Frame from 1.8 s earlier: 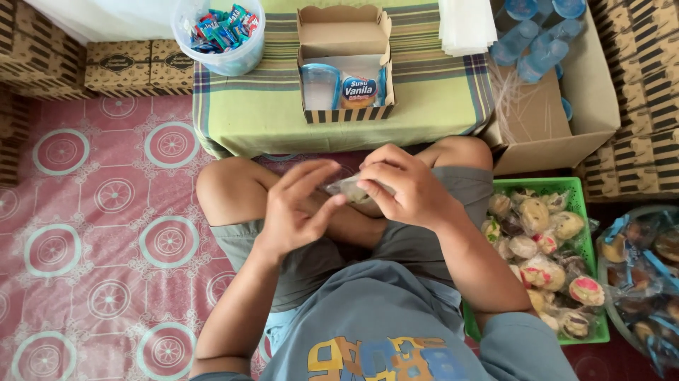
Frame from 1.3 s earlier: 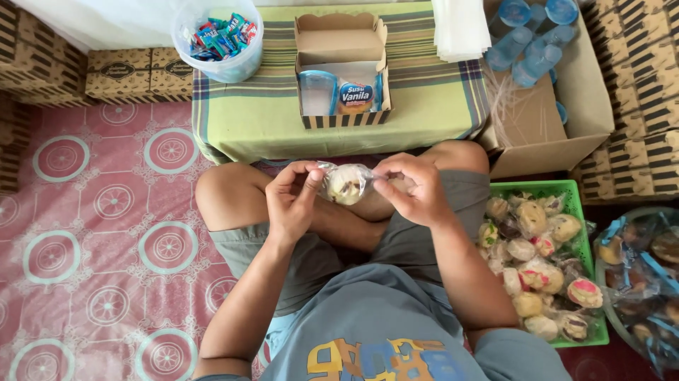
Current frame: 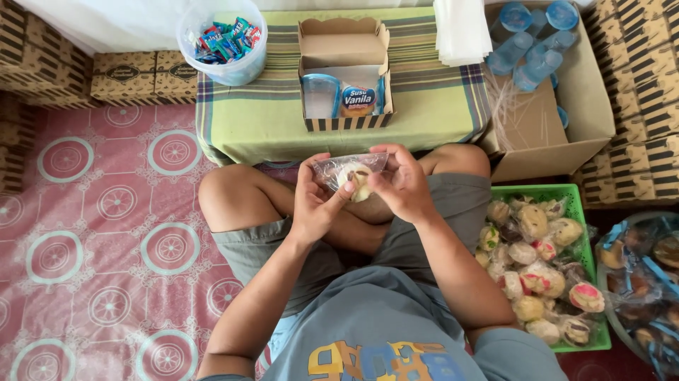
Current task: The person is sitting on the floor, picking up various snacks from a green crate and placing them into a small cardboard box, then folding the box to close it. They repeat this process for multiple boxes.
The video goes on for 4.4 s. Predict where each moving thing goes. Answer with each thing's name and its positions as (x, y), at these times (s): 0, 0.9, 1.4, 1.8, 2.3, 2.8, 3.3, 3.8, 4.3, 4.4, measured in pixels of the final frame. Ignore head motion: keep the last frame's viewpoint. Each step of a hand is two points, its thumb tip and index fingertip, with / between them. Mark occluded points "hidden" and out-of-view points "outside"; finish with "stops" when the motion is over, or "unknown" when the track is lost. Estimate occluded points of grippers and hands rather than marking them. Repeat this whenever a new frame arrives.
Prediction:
small cake in clear wrapper: (353, 179) (363, 62) (365, 71) (364, 78) stops
left hand: (354, 185)/(328, 154) (357, 79)/(326, 44) (361, 90)/(342, 66) (346, 103)/(350, 65) (346, 96)/(345, 74) (350, 99)/(352, 71) (347, 100)/(348, 76) (359, 112)/(366, 59) (358, 98)/(358, 66) (358, 99)/(358, 67)
right hand: (365, 176)/(371, 151) (369, 62)/(393, 40) (360, 77)/(383, 47) (371, 93)/(372, 60) (371, 91)/(375, 64) (377, 92)/(375, 65) (375, 89)/(374, 65) (374, 89)/(373, 59) (374, 90)/(375, 66) (375, 92)/(374, 67)

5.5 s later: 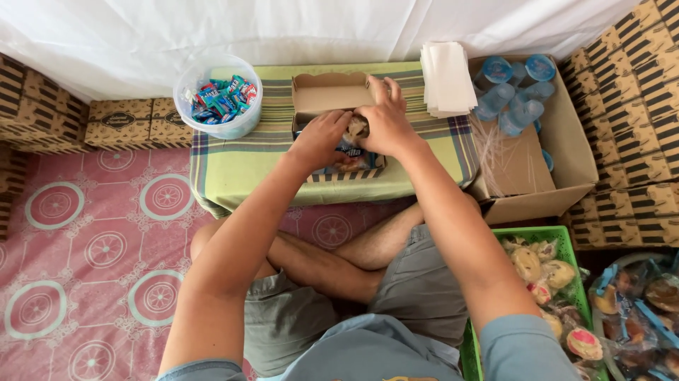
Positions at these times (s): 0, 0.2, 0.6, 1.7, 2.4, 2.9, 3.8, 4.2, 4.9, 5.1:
patterned brown cardboard snack box: (338, 125) (339, 125) (341, 124) (316, 144) stops
small cake in clear wrapper: (356, 127) (355, 129) (355, 126) (354, 132) (337, 148) stops
small red and blue wrapped candy: hidden hidden hidden hidden hidden hidden (267, 144) (339, 196) (339, 201) (337, 202)
left hand: (348, 166)/(350, 112) (348, 164)/(346, 109) (348, 160)/(339, 110) (361, 162)/(357, 155) (265, 192)/(257, 185) (204, 113)/(204, 106) (259, 149)/(269, 139) (341, 204)/(341, 180) (337, 211)/(335, 198) (334, 210)/(331, 200)
right hand: (354, 140)/(359, 114) (356, 142)/(360, 116) (359, 139)/(364, 114) (383, 157)/(388, 138) (385, 188)/(385, 179) (390, 190)/(391, 181) (391, 196)/(394, 185) (347, 213)/(348, 196) (350, 202)/(350, 196) (345, 205)/(345, 198)

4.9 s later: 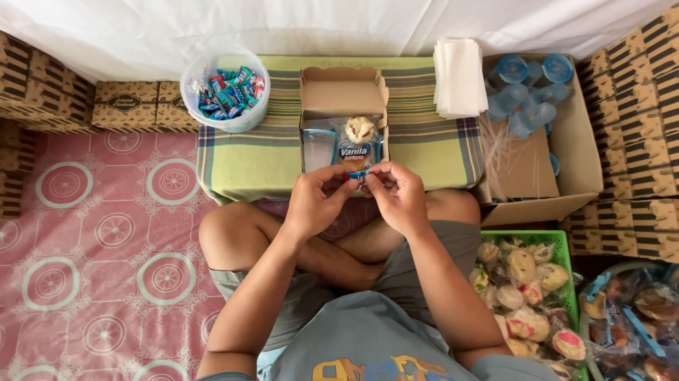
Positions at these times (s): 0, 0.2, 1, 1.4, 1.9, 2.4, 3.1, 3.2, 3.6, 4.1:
patterned brown cardboard snack box: (344, 124) (344, 124) (344, 124) (344, 124) (344, 124) (344, 124) (344, 124) (344, 124) (344, 124) (343, 109)
small red and blue wrapped candy: (359, 176) (356, 177) (359, 162) (360, 141) (358, 147) stops
left hand: (358, 183)/(356, 172) (354, 183)/(351, 175) (355, 167)/(354, 159) (361, 150)/(359, 143) (354, 152)/(351, 150) (351, 154)/(347, 146) (351, 148)/(351, 142) (323, 123)/(331, 118) (290, 89)/(297, 100) (308, 88)/(309, 97)
right hand: (368, 177)/(368, 172) (364, 180)/(364, 173) (371, 163)/(371, 158) (366, 149)/(370, 141) (364, 152)/(369, 147) (366, 152)/(371, 148) (370, 148)/(371, 147) (376, 131)/(375, 131) (394, 89)/(396, 94) (377, 88)/(381, 82)

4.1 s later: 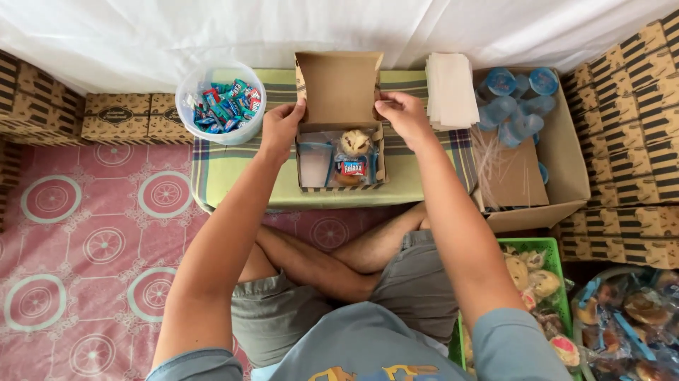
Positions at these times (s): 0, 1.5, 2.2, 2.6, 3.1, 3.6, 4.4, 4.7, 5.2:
patterned brown cardboard snack box: (339, 129) (343, 152) (344, 155) stops
left hand: (304, 99)/(305, 107) (293, 141)/(301, 119) (351, 184)/(325, 128) (336, 188)/(333, 138) (344, 183)/(320, 142) (332, 184)/(314, 149) (328, 188)/(314, 155) (339, 183)/(315, 152) (354, 177)/(329, 128)
right hand: (375, 100)/(379, 93) (383, 132)/(380, 116) (367, 150)/(383, 122) (372, 162)/(380, 134) (377, 162)/(384, 138) (375, 160)/(385, 141) (376, 174)/(387, 145) (375, 177)/(386, 146) (368, 174)/(386, 133)

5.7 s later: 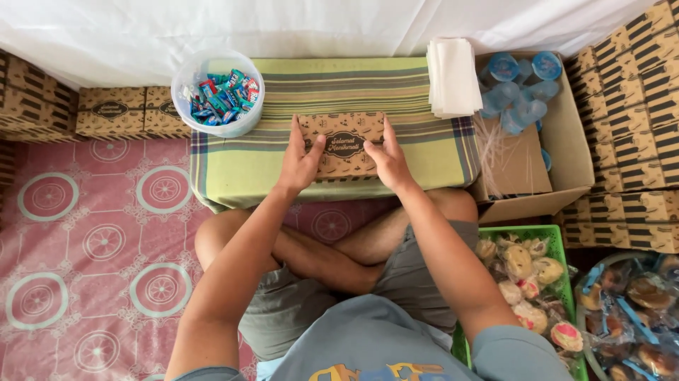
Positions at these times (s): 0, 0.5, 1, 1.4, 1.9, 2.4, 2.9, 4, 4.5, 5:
patterned brown cardboard snack box: (343, 146) (344, 146) (343, 146) (339, 147) (346, 147) (348, 148) (345, 146) (344, 160) (265, 216) (70, 213)
left hand: (325, 135)/(296, 114) (325, 133)/(299, 114) (324, 133)/(298, 115) (324, 135)/(297, 117) (323, 137)/(307, 111) (321, 136)/(309, 114) (316, 130)/(307, 112) (310, 149)/(297, 130) (257, 235)/(237, 230) (115, 234)/(112, 234)
right hand: (358, 141)/(379, 112) (376, 117)/(375, 114) (348, 112)/(349, 117) (307, 115)/(314, 119) (338, 127)/(333, 118) (371, 171)/(371, 176) (321, 175)/(324, 180) (371, 157)/(387, 130) (299, 216)/(314, 180) (302, 275)/(296, 245)

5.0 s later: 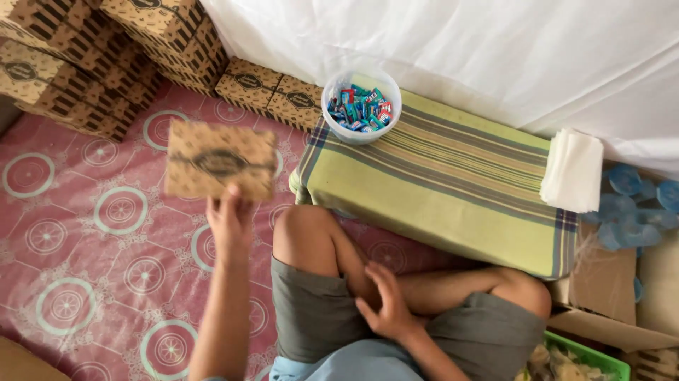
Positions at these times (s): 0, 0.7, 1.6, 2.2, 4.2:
patterned brown cardboard snack box: (221, 162) (230, 76) (247, 59) (333, 56) hidden
left hand: (232, 190)/(227, 188) (231, 91)/(234, 92) (249, 75)/(256, 84) (340, 150)/(318, 145) unknown
right hand: (359, 300)/(366, 270) (357, 303)/(365, 275) (349, 292)/(361, 270) (381, 278)/(395, 254) outside

